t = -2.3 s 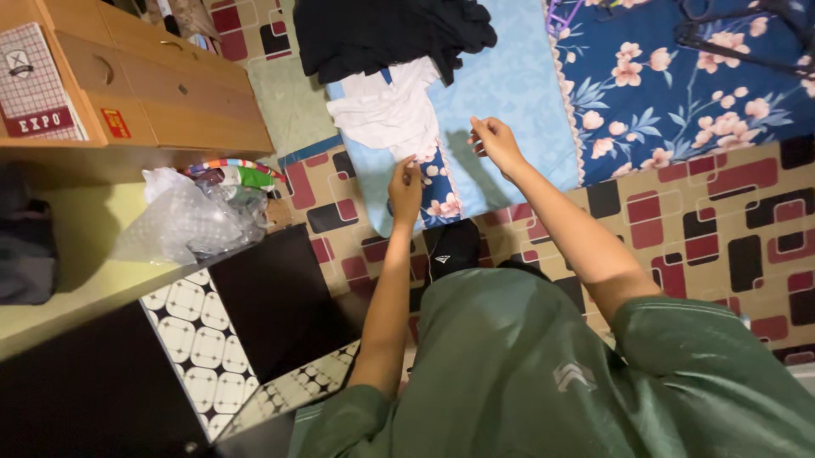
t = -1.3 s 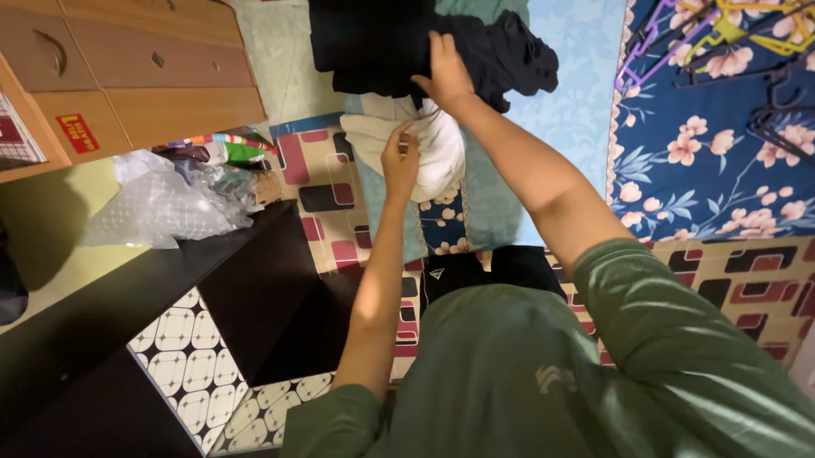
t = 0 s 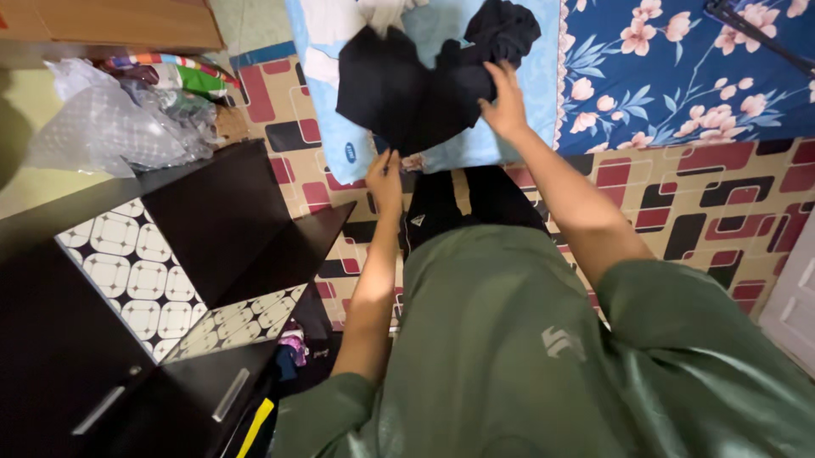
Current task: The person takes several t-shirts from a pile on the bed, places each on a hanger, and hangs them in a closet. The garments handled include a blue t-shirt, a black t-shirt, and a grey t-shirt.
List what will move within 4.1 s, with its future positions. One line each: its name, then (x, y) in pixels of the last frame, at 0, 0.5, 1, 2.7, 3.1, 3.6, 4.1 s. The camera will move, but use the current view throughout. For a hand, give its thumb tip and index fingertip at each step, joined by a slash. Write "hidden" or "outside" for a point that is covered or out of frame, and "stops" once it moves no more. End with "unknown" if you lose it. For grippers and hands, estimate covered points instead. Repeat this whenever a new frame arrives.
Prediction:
black t-shirt with pink print: (427, 89) (435, 98) (443, 96) (410, 30) (465, 80) (460, 75) (476, 59)
left hand: (395, 157)/(389, 153) (416, 163)/(398, 145) (476, 153)/(487, 117) (282, 132)/(292, 92) (406, 199)/(423, 187) (443, 202)/(429, 195) (621, 104)/(619, 94)
right hand: (483, 103)/(487, 71) (506, 85)/(514, 82) (497, 142)/(508, 136) (582, 68)/(622, 45) (552, 150)/(555, 140) (565, 149)/(571, 143) (655, 77)/(652, 77)

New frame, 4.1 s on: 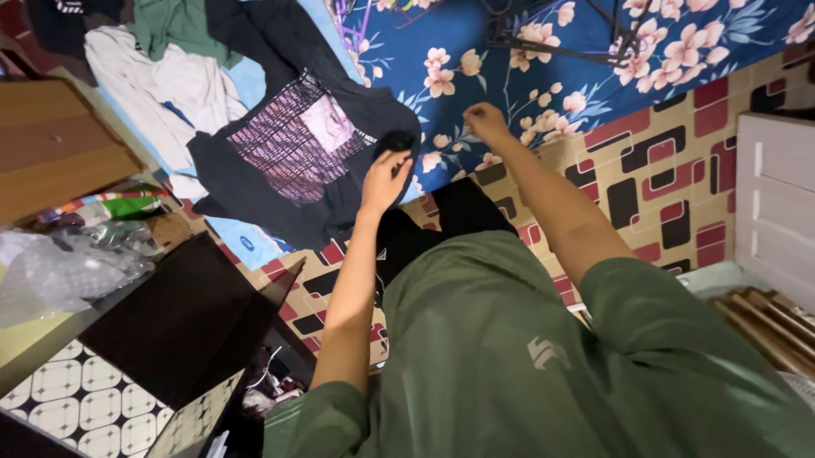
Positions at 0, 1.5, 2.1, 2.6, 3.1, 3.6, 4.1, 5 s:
black plastic hanger: (560, 38) (560, 38) (546, 51) (477, 98) (481, 116) (467, 174) (410, 194) (416, 41)
left hand: (408, 163)/(407, 153) outside (479, 73)/(479, 36) (455, 96)/(460, 85) (447, 138)/(455, 125) (427, 202)/(432, 191) (357, 212)/(353, 196) (337, 113)/(335, 94)
right hand: (463, 111)/(463, 110) (494, 38)/(491, 44) (511, 77)/(513, 66) (484, 118)/(488, 103) (505, 122)/(518, 107) (488, 177)/(495, 177) (447, 189)/(448, 187) (419, 50)/(410, 51)

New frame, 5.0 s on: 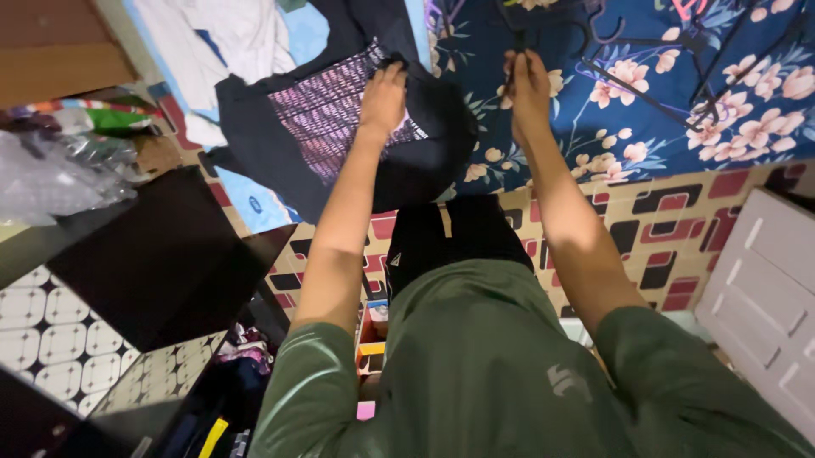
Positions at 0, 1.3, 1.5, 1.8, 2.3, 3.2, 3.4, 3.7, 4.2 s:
black t-shirt with pink print: (346, 117) (349, 119) (349, 117) (351, 115) (356, 113) (351, 167) (348, 191) (344, 206) (344, 206)
black plastic hanger: (516, 45) (451, 93) (458, 92) (464, 101) (484, 75) (467, 95) (467, 95) hidden hidden
left hand: (399, 94)/(403, 72) (382, 77)/(383, 59) (374, 60)/(380, 40) (401, 80)/(415, 61) (411, 140)/(413, 124) (341, 167)/(336, 156) (309, 169)/(302, 158) (87, 234)/(63, 220) outside
right hand: (519, 57)/(508, 54) (483, 110)/(479, 118) (488, 117)/(483, 122) (481, 115)/(479, 120) (499, 88)/(505, 77) (415, 111)/(415, 98) (376, 111)/(376, 95) (256, 227)/(232, 156) unknown

